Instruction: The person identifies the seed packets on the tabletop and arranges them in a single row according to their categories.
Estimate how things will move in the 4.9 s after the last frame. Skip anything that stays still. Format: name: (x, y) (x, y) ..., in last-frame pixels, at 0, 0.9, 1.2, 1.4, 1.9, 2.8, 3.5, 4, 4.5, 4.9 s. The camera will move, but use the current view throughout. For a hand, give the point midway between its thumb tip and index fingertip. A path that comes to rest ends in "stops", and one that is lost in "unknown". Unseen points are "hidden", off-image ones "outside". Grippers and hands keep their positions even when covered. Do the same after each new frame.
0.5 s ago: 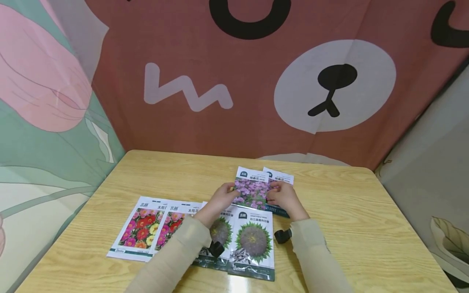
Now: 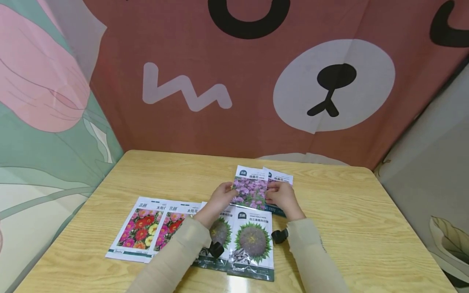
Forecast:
purple cosmos seed packet: (250, 187) (249, 180) (250, 180) (251, 177) (256, 183) (279, 212) (288, 237) (290, 245) stops
left hand: (236, 187) (232, 181) (232, 179) (233, 178) (239, 185) (260, 210) (270, 231) (272, 240) stops
right hand: (269, 190) (268, 181) (270, 178) (272, 176) (279, 179) (299, 185) (302, 207) (305, 215) (306, 218) (306, 219)

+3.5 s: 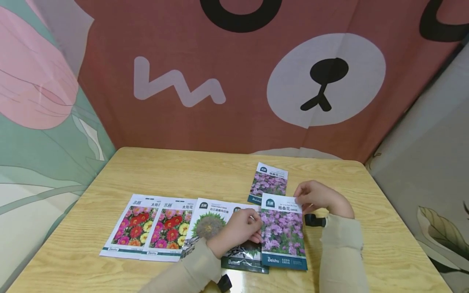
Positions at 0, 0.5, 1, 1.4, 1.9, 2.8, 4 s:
purple cosmos seed packet: (283, 230) (284, 238) (285, 241) stops
left hand: (265, 225) (267, 233) (269, 236) (269, 235) (270, 235) (260, 210) (252, 184)
right hand: (296, 201) (299, 209) (299, 212) (300, 212) (300, 212) (299, 202) (289, 185)

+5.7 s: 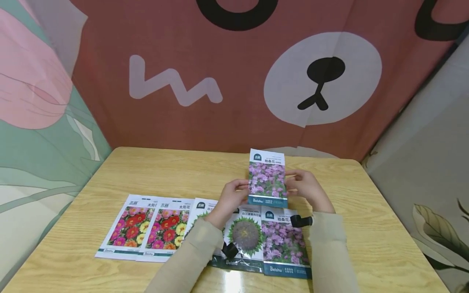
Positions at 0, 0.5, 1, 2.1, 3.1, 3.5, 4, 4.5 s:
purple cosmos seed packet: (267, 178) (279, 183) (289, 192) (313, 219) (320, 242) (321, 245) (321, 245) hidden
left hand: (252, 187) (261, 191) (271, 199) (294, 230) (305, 252) stops
right hand: (287, 177) (302, 173) (312, 177) (330, 194) (334, 213) (333, 215) (331, 216) unknown

